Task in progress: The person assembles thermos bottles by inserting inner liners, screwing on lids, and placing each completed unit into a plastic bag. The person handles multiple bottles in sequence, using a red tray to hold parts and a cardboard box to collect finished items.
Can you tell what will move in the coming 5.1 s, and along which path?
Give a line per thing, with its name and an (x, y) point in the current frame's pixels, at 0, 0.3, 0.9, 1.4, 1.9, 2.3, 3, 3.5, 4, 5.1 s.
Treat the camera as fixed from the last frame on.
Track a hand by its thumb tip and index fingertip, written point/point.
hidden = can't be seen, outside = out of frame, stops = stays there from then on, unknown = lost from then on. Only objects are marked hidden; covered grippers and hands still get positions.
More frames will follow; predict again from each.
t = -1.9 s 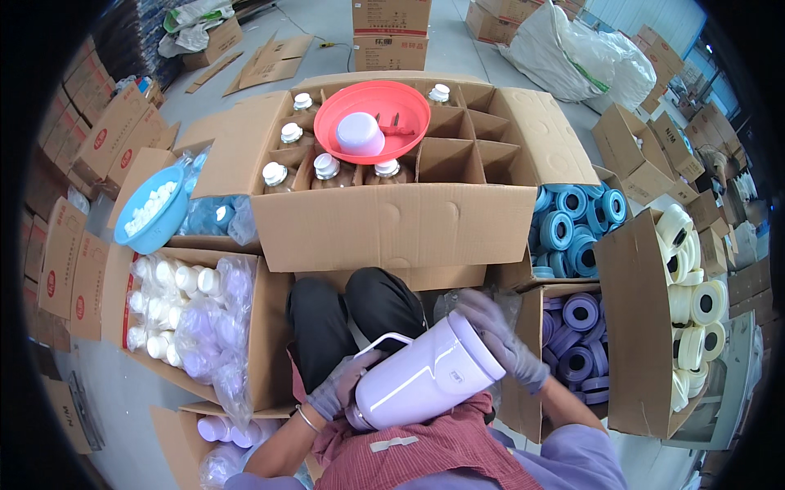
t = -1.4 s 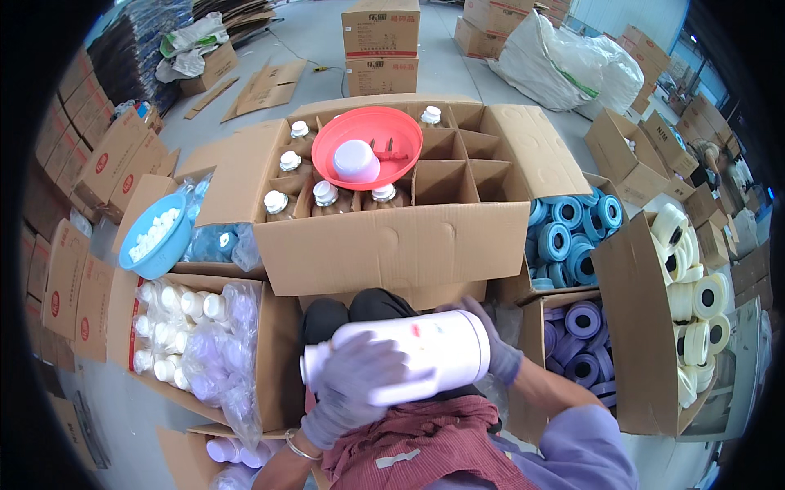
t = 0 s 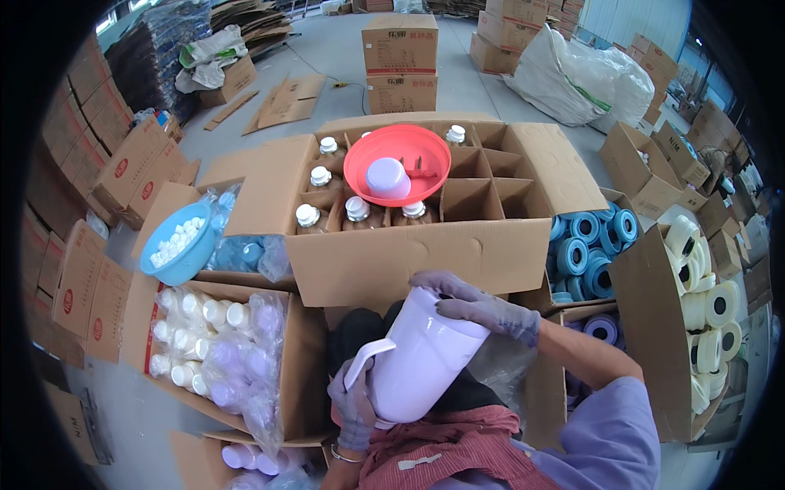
purple thermos body: (423, 355) (401, 379) (310, 301) (303, 344) (272, 308) (392, 378) (418, 401) (371, 376) (400, 379) (400, 379)
purple cup lid: (388, 178) (388, 178) (380, 300) (411, 359) (368, 326) hidden hidden (276, 378) (376, 323) (376, 323)
red pronged wrench: (420, 171) (420, 171) (420, 171) (420, 171) (420, 171) (413, 168) (442, 385) (426, 192) (403, 189) (403, 189)
cardboard box with dividers: (420, 214) (420, 214) (420, 214) (420, 214) (420, 214) (420, 214) (420, 214) (420, 214) (420, 214) (407, 192)
left hand: (363, 366)/(368, 359) (370, 389)/(362, 372) (293, 334)/(303, 354) (255, 346)/(272, 361) (276, 344)/(288, 343) (335, 382)/(349, 380) (375, 366)/(387, 378) (361, 380)/(368, 363) (255, 239)/(256, 226) (268, 197)/(267, 191)
right hand: (438, 307)/(416, 282) (372, 323)/(356, 303) (389, 332)/(378, 297) (388, 313)/(367, 319) (377, 331)/(367, 319) (414, 182)/(415, 168) (452, 383)/(429, 371) (423, 212)/(423, 205) (301, 237)/(290, 217) (291, 259)/(290, 244)

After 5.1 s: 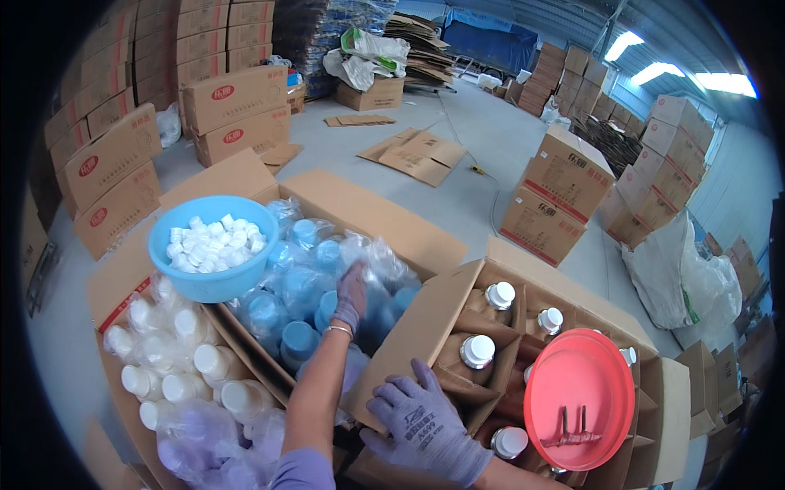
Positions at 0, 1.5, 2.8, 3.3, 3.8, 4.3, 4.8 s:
purple thermos body: outside outside outside (339, 296) (351, 363) stops
purple cup lid: outside outside outside (304, 263) hidden hidden hidden
cardboard box with dividers: (534, 386) (538, 413) (538, 413) (522, 401) (529, 391) (523, 386) (554, 437)
clear plastic bag: (378, 269) outside outside (334, 295) (353, 357) stops
blue thermos body: hidden hidden hidden hidden (406, 318) (407, 293) hidden
blue cup lid: hidden hidden hidden (414, 303) (414, 303) (404, 254) outside
left hand: (362, 270)/(365, 260) outside outside (317, 323)/(323, 311) (403, 261)/(398, 262) (407, 274)/(396, 234) unknown
right hand: (370, 433)/(378, 407) outside outside (387, 378)/(412, 377) (393, 385)/(421, 384) (378, 386)/(397, 378) (607, 415)/(545, 390)

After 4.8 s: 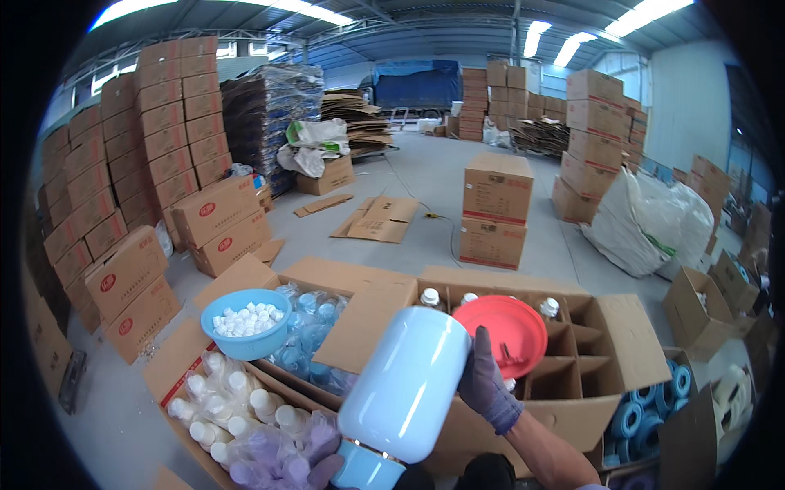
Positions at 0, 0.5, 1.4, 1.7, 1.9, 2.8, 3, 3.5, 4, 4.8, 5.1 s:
blue thermos body: (405, 383) outside outside outside outside outside outside outside outside outside outside
blue cup lid: (368, 469) (443, 377) (490, 346) stops
silver glass liner: hidden (570, 321) (575, 274) (558, 353) (513, 418) outside outside outside (539, 461) (447, 484) outside
left hand: (369, 471)/(346, 449) (444, 396)/(414, 350) (472, 430)/(478, 408) (494, 397)/(463, 347) (471, 446)/(447, 394) outside outside outside/(423, 487) outside/(448, 477) outside/(418, 480) outside
right hand: (481, 330)/(443, 330) outside (579, 273)/(589, 258) (604, 334)/(597, 324) (539, 385)/(526, 380) outside outside outside/(462, 486) (520, 487)/(551, 426) outside (598, 462)/(605, 453)

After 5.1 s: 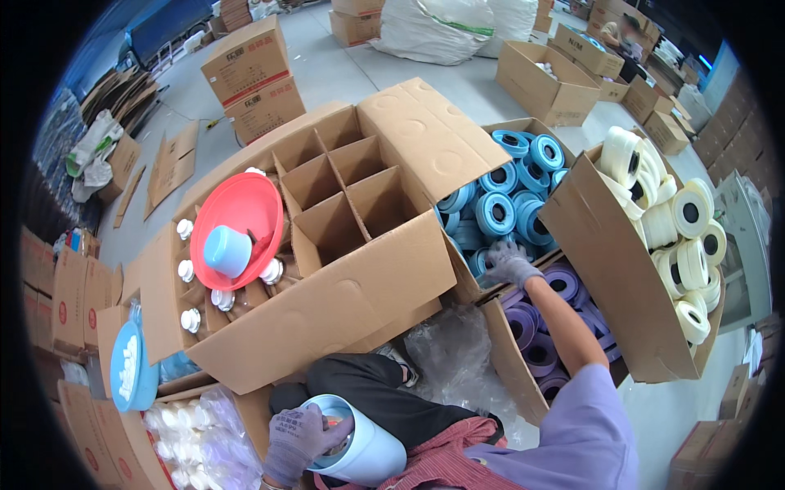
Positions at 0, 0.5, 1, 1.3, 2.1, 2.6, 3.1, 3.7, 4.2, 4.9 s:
blue thermos body: (356, 443) (355, 449) (355, 449) (355, 449) (355, 449) (360, 456) (412, 439) (383, 422) (341, 416) (328, 413)
blue thermos base ring: (493, 262) (329, 348) (265, 377) (229, 391) (286, 419) (325, 436) (451, 412) (440, 383) (392, 372) (365, 366)
left hand: (337, 426)/(319, 427) (275, 374)/(321, 337) (298, 420)/(247, 382) (248, 426)/(216, 385) (316, 457)/(278, 418) (368, 459)/(326, 431) (356, 429)/(336, 415) (337, 450)/(333, 434) (311, 447)/(307, 433) (275, 429)/(280, 416)
right hand: (484, 276)/(489, 261) (367, 403)/(360, 400) (270, 394)/(258, 369) (236, 402)/(223, 359) (311, 376)/(317, 377) (299, 407)/(294, 420) (427, 402)/(428, 363) (410, 346)/(395, 350) (363, 339)/(342, 342) (321, 340)/(318, 324)

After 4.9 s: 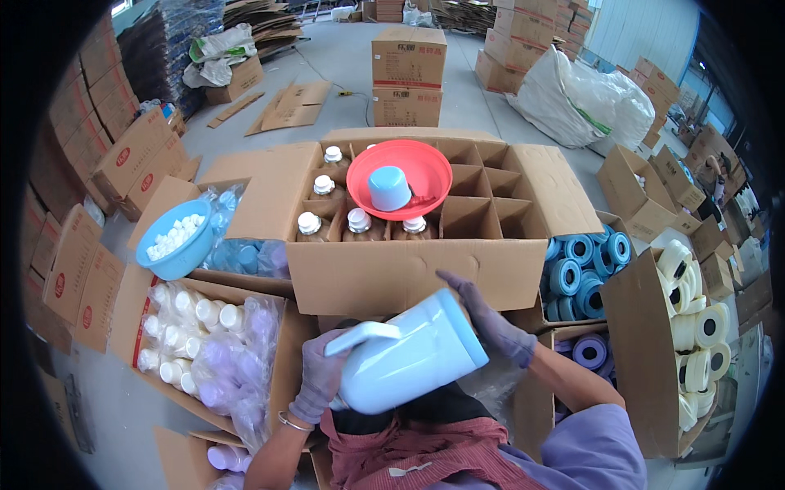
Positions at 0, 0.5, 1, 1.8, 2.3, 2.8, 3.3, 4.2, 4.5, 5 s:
red pronged wrench: (421, 198) (421, 198) (421, 198) (421, 198) (421, 198) (421, 198) (421, 198) (390, 237) (393, 349) (432, 237)
blue thermos body: (405, 355) (300, 290) (319, 218) (322, 247) (313, 230) (314, 242) (316, 245) (331, 357) (340, 359) (340, 344)
blue cup lid: (389, 187) (390, 179) (394, 275) (403, 336) (386, 305) (394, 296) (391, 302) hidden hidden (248, 299)
blue thermos base ring: (462, 328) (286, 219) (261, 170) (271, 169) (253, 168) (248, 198) (253, 199) (350, 327) (376, 341) (392, 373)
left hand: (356, 343)/(366, 336) (271, 319)/(271, 300) (311, 270)/(323, 244) (354, 299)/(338, 280) (330, 299)/(326, 289) (343, 305)/(336, 290) (338, 310)/(333, 292) (280, 346)/(293, 348) (292, 333)/(298, 332) (296, 309)/(294, 306)
right hand: (451, 287)/(436, 281) (389, 196)/(385, 161) (377, 301)/(413, 249) (408, 313)/(373, 336) (417, 284)/(418, 261) (408, 290)/(388, 286) (417, 308)/(379, 304) (386, 254)/(375, 242) (387, 344)/(377, 337) (426, 246)/(423, 232)

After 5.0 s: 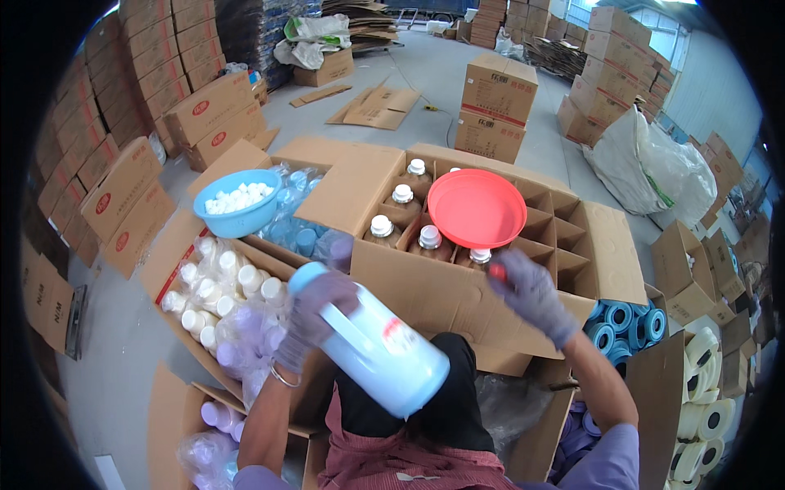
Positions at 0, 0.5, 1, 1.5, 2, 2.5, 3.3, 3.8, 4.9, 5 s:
red pronged wrench: (498, 272) (514, 239) (544, 247) stops
red round tray: (477, 208) (525, 219) (558, 242) stops
blue thermos body: (380, 347) (437, 388) (437, 388) (437, 388) (437, 388) (437, 388) (371, 428) (292, 458) (262, 466) (262, 466)
blue cup lid: (309, 281) (423, 339) (423, 339) (423, 339) (423, 339) (423, 339) (306, 380) (249, 464) (262, 455) (262, 455)
clear plastic bag: hidden hidden (290, 234) (241, 183) (292, 184) (366, 307) (346, 423) (283, 461) (259, 463) (259, 463)
purple cup lid: hidden (248, 430) (248, 430) (248, 430) (248, 430) (248, 430) (248, 430) (248, 430) (227, 411) (273, 399)
left hand: (353, 304)/(352, 300) (392, 374)/(396, 347) (307, 245)/(302, 244) (195, 212)/(209, 179) (334, 204)/(318, 170) (355, 339)/(360, 325) (324, 439)/(322, 428) outside/(295, 488) (233, 420)/(208, 398) (245, 413)/(236, 406)
right hand: (490, 278)/(491, 265) (524, 263)/(521, 249) (477, 299)/(478, 281) (417, 291)/(413, 262) (361, 227)/(360, 226) (460, 320)/(463, 317) (452, 469)/(451, 457) (321, 449)/(304, 434) (262, 447)/(244, 412) (293, 424)/(280, 406)

